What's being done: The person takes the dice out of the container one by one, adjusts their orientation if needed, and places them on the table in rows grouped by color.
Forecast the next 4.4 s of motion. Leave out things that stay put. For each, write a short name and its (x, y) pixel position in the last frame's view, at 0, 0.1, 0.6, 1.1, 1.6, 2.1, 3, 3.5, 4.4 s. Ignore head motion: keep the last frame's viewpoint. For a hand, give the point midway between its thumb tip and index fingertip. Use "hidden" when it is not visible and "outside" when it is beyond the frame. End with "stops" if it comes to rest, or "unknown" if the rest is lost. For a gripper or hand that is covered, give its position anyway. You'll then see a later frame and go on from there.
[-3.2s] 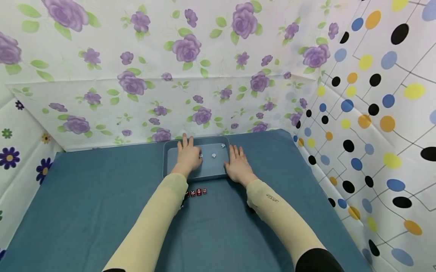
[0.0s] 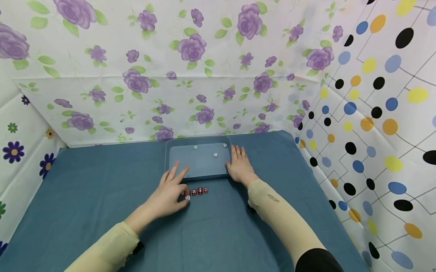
left hand: (185, 197) (186, 199) (187, 201) (188, 202) (188, 202) (188, 197) (190, 172) (194, 158) (194, 149)

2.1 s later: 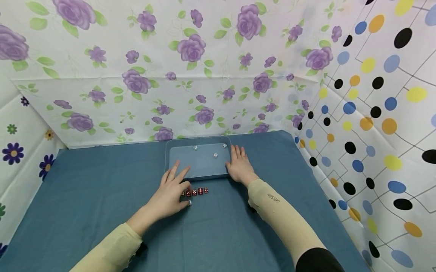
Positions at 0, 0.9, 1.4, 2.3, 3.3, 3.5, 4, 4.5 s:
small white die: (195, 147) (195, 147) (195, 147) (195, 147) (193, 154) (194, 155) (196, 159) (199, 171)
left hand: (188, 197) (190, 172) (194, 158) (193, 150) (190, 155) (193, 156) (195, 162) (197, 172)

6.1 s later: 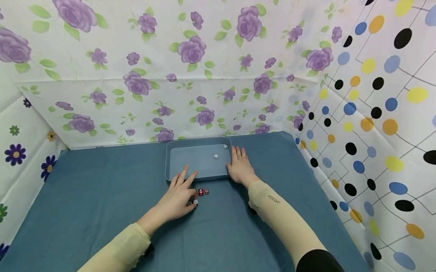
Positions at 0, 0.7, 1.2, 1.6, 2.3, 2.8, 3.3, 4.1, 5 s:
left hand: (194, 202) (194, 202) (194, 202) (198, 199) (205, 172) (212, 156) (215, 155) (212, 157) (212, 161)

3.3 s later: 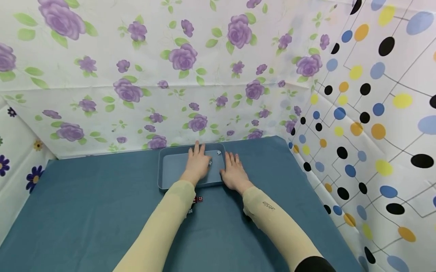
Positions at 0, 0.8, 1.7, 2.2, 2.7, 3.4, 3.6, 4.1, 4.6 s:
small white die: (211, 162) (209, 163) (209, 166) (208, 167) (202, 175) (200, 195) (198, 200) (196, 206) (195, 208)
left hand: (208, 161) (205, 163) (206, 167) (207, 169) (201, 177) (198, 197) (197, 200) (195, 206) (194, 207)

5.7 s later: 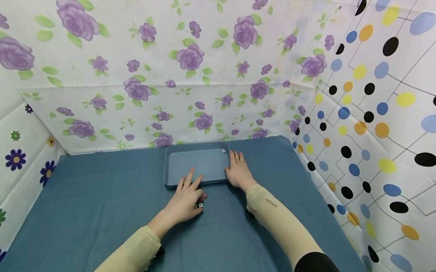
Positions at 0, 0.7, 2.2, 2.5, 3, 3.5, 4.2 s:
left hand: (200, 204) (210, 177) (222, 149) (224, 152) (220, 153) (218, 154) (212, 156)

